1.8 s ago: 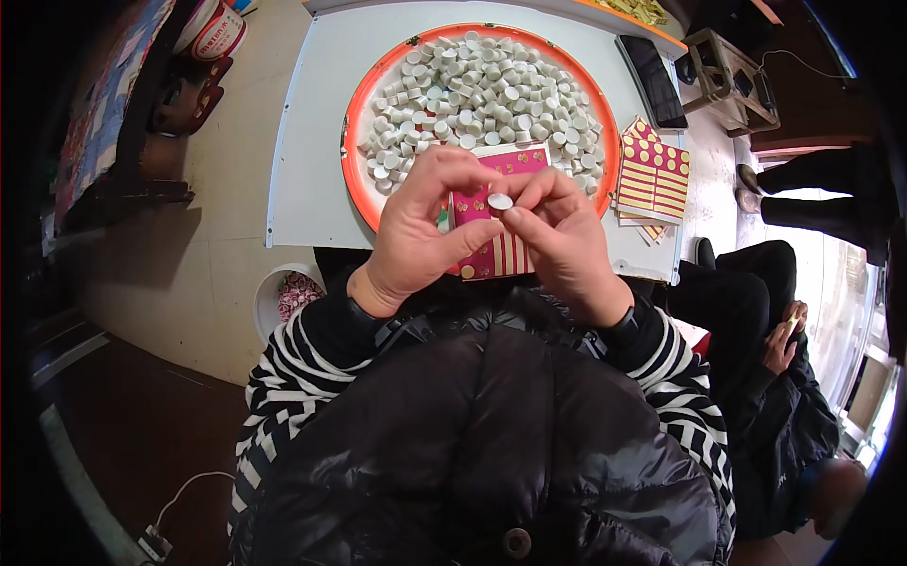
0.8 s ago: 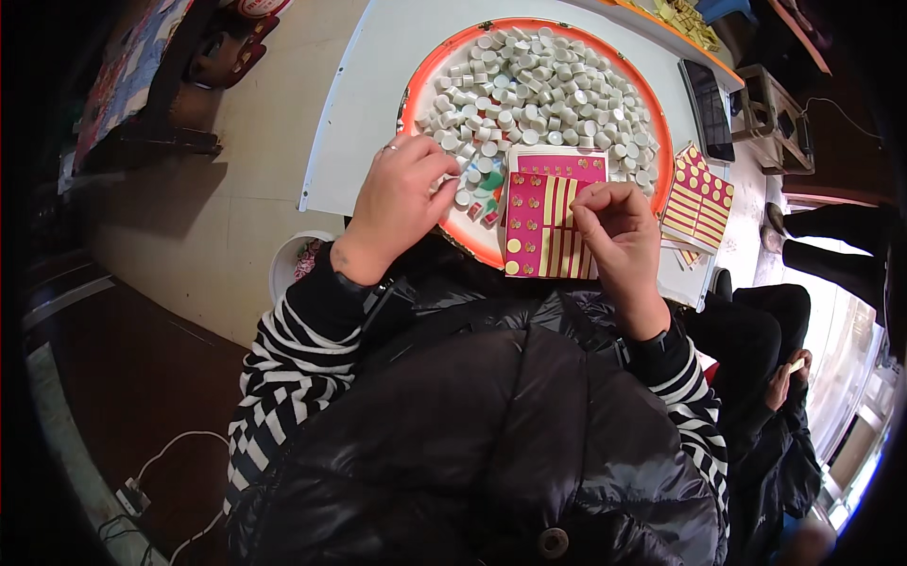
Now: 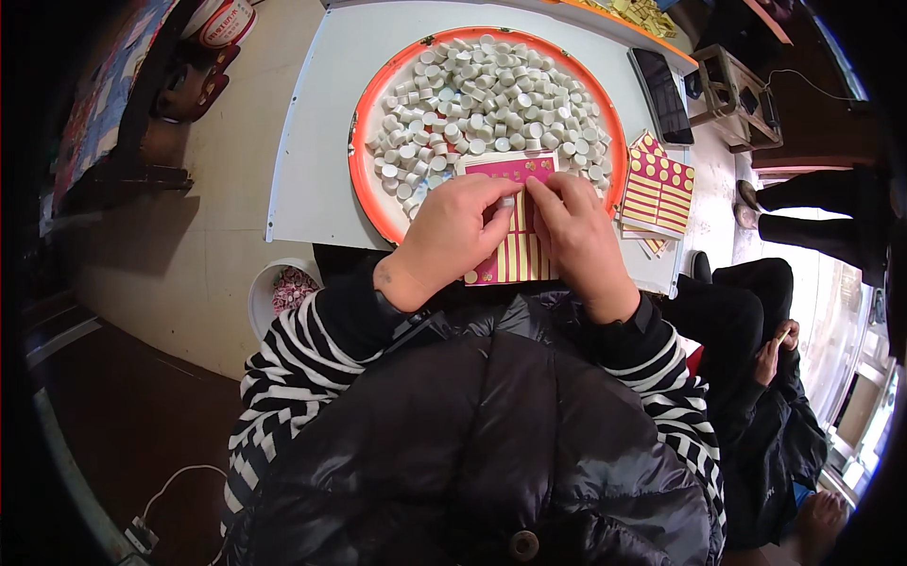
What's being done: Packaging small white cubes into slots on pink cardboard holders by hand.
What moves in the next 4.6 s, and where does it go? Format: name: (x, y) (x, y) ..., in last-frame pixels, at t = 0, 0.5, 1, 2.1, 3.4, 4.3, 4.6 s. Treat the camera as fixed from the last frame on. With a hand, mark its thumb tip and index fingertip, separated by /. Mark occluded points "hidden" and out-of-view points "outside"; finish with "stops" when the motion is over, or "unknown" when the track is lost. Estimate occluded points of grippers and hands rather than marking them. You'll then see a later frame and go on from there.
small white cap: (506, 204) (514, 216) (517, 227) (505, 225) hidden hidden hidden
small white cap: hidden hidden hidden hidden (391, 195) (431, 191) (507, 208)
pink sticker strip: hidden (558, 223) (521, 226) (506, 229) hidden hidden hidden
left hand: (510, 206)/(509, 187) (511, 224)/(511, 203) (512, 229)/(516, 216) (498, 230)/(504, 210) (399, 200)/(393, 189) (428, 200)/(422, 193) (509, 215)/(506, 203)
right hand: (542, 212)/(535, 184) (559, 222)/(591, 214) (522, 230)/(567, 221) (519, 224)/(536, 220) (522, 219)/(538, 177) (545, 201)/(545, 180) (546, 212)/(548, 197)

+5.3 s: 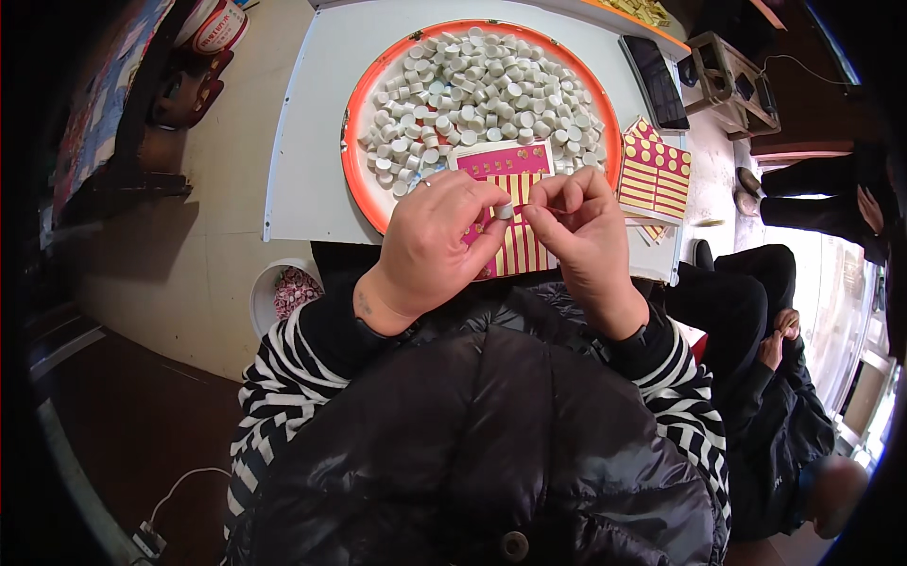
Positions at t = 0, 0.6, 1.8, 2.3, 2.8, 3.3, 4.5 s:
pink sticker sheet with yellow stripes and dots: (510, 229) (510, 229) (510, 229) (510, 229) (499, 225) (500, 233) (556, 85)
pink sticker strip: (520, 209) (518, 209) (502, 218) hidden hidden hidden hidden
left hand: (493, 219)/(502, 199) (489, 220)/(495, 197) (506, 230)/(504, 201) (479, 212)/(483, 199) (419, 211)/(417, 197) (479, 211)/(472, 210) (478, 184)/(472, 163)
right hand: (525, 213)/(569, 203) (529, 202)/(552, 202) (516, 214)/(522, 213) (495, 228)/(511, 210) (512, 206)/(510, 167) (540, 209)/(544, 208) (525, 188)/(532, 148)

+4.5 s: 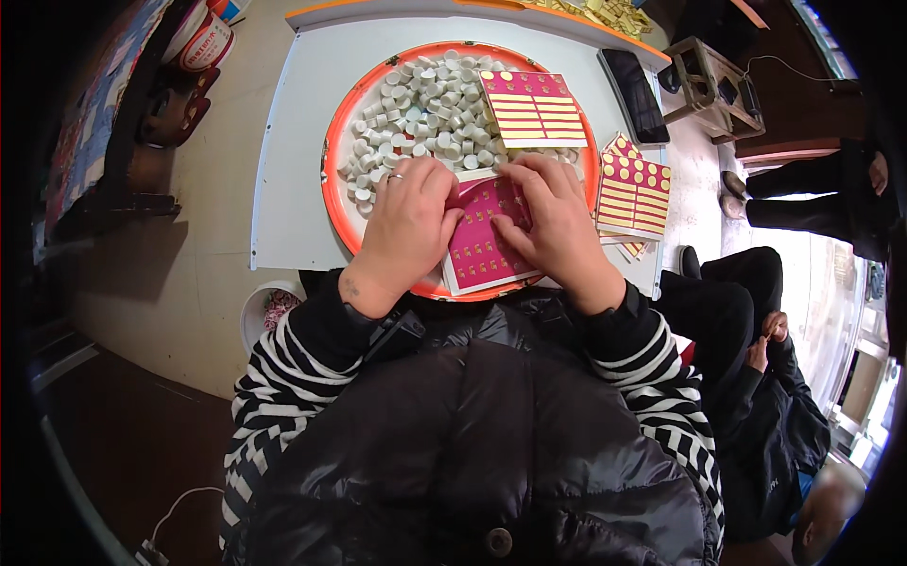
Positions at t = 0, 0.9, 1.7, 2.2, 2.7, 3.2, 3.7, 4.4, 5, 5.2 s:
pink sticker sheet with white border: (490, 236) (483, 257) (498, 248) stops
pink sticker strip: hidden hidden hidden hidden (498, 211) (492, 170) (482, 233) (470, 233) (464, 234) (461, 241)
left hand: (457, 210)/(451, 190) (478, 225)/(480, 208) (454, 204)/(453, 199) (453, 199)/(452, 197) (370, 197)/(368, 189) (384, 220)/(374, 207) (450, 248)/(445, 228) stops
right hand: (504, 212)/(509, 173) (518, 219)/(518, 209) (524, 199)/(521, 182) (487, 233)/(474, 208) (491, 268)/(517, 224) (492, 247)/(513, 193) (473, 236)/(511, 225) (468, 240)/(505, 233) (478, 243)/(502, 234) (473, 249)/(498, 243)

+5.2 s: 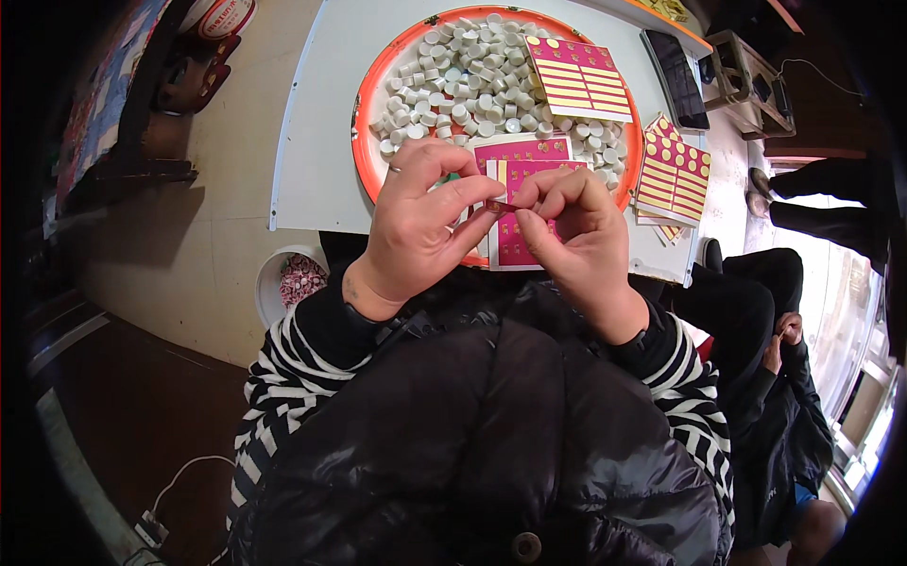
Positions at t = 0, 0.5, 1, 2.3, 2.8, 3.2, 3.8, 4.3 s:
small white cap: (495, 204) (507, 213) (481, 223) hidden hidden hidden hidden hidden
small white cap: hidden hidden hidden (494, 190) (505, 203) (508, 209) (504, 215) (510, 216)
pink sticker strip: hidden hidden hidden hidden (532, 210) (517, 211) (505, 219) (511, 221)
left hand: (484, 209)/(495, 188) (508, 226)/(500, 195) (478, 213)/(474, 207) (492, 198)/(490, 181) (500, 216)/(500, 198) (500, 218)/(509, 200) (504, 234)/(507, 206) (506, 227)/(514, 202)
right hand: (515, 216)/(542, 211) (511, 227)/(534, 214) (503, 222)/(522, 201) (530, 200)/(523, 177) (530, 216)/(569, 210) (515, 218)/(564, 213) (520, 218)/(539, 212) (525, 219)/(544, 212)

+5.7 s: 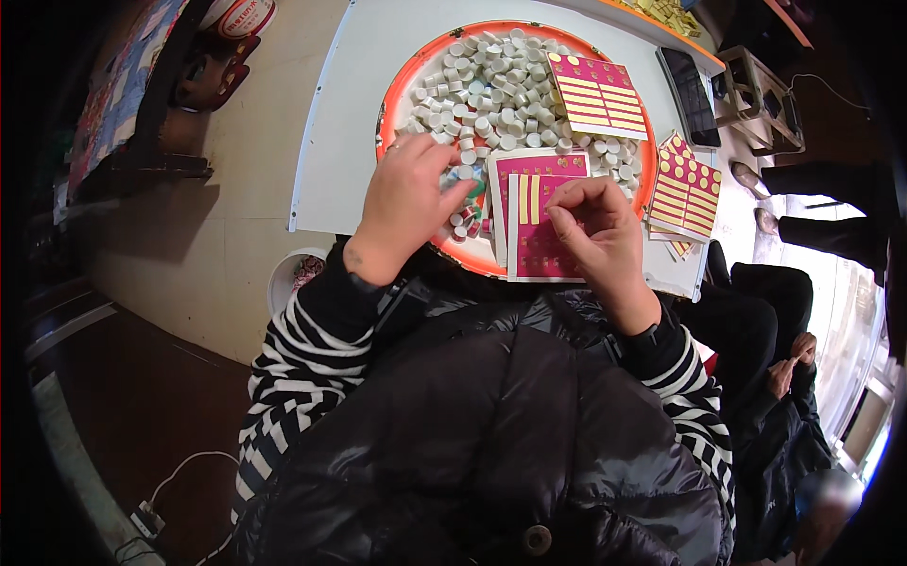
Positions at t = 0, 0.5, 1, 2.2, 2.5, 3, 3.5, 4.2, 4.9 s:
small white cap: hidden (506, 196) (517, 193) (524, 224) (523, 212) (531, 221) (520, 210) hidden hidden
small white cap: hidden hidden hidden hidden hidden hidden hidden (420, 190) (503, 197)
pink sticker strip: hidden hidden (571, 213) (526, 227) (527, 214) (531, 224) hidden hidden hidden
left hand: (462, 184)/(453, 166) (506, 199)/(514, 191) (518, 205)/(520, 189) (529, 240)/(534, 212) (509, 210)/(524, 189) (531, 241)/(536, 205) (519, 196)/(517, 189) (425, 193)/(422, 183) (503, 201)/(502, 199)
right hand: (550, 214)/(562, 201) (550, 198)/(548, 170) (565, 230)/(587, 216) (535, 218)/(543, 216) (540, 225)/(558, 220) (545, 223)/(552, 220) (524, 223)/(548, 208) (557, 201)/(568, 192) (564, 192)/(563, 167)

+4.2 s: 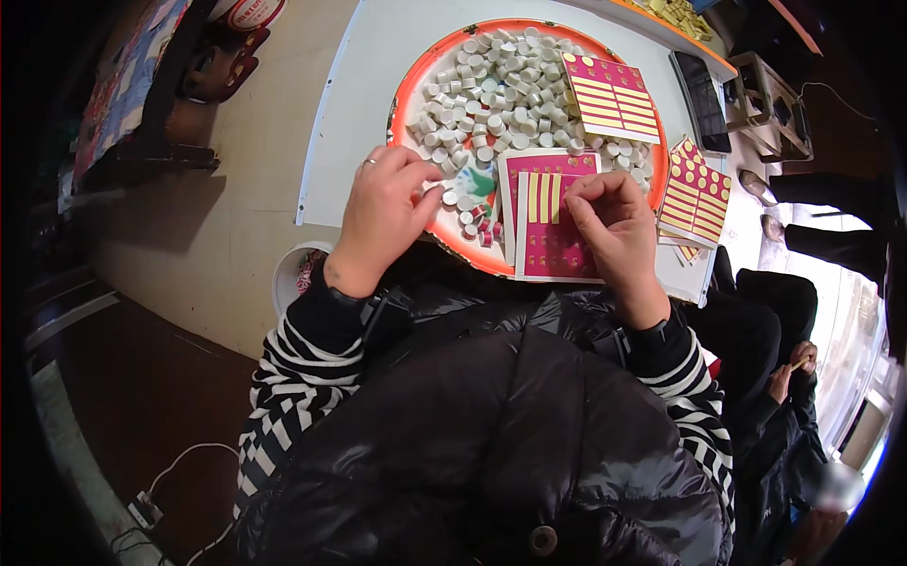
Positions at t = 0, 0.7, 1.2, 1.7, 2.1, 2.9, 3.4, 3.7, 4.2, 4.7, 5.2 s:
small white cap: (431, 187) (515, 197) (539, 193) (547, 211) (547, 218) (534, 210) (543, 228) (548, 210) (479, 231) hidden hidden
pink sticker strip: hidden hidden (579, 216) (571, 216) (553, 217) (541, 215) (543, 233) hidden hidden hidden hidden
left hand: (436, 190)/(434, 180) (515, 201)/(514, 199) (540, 204)/(542, 190) (540, 222)/(546, 200) (537, 223)/(552, 205) (520, 212)/(537, 192) (549, 254)/(555, 219) (535, 217)/(534, 176) (473, 226)/(475, 213) (446, 174)/(442, 155) (519, 214)/(509, 200)
right hand: (569, 202)/(580, 194) (576, 194)/(576, 169) (578, 239)/(588, 229) (564, 219)/(610, 221) (553, 220)/(600, 221) (551, 230)/(571, 221) (552, 232)/(557, 223) (543, 221)/(574, 188) (561, 214)/(575, 192) (576, 209)/(589, 190) (588, 194)/(590, 172)

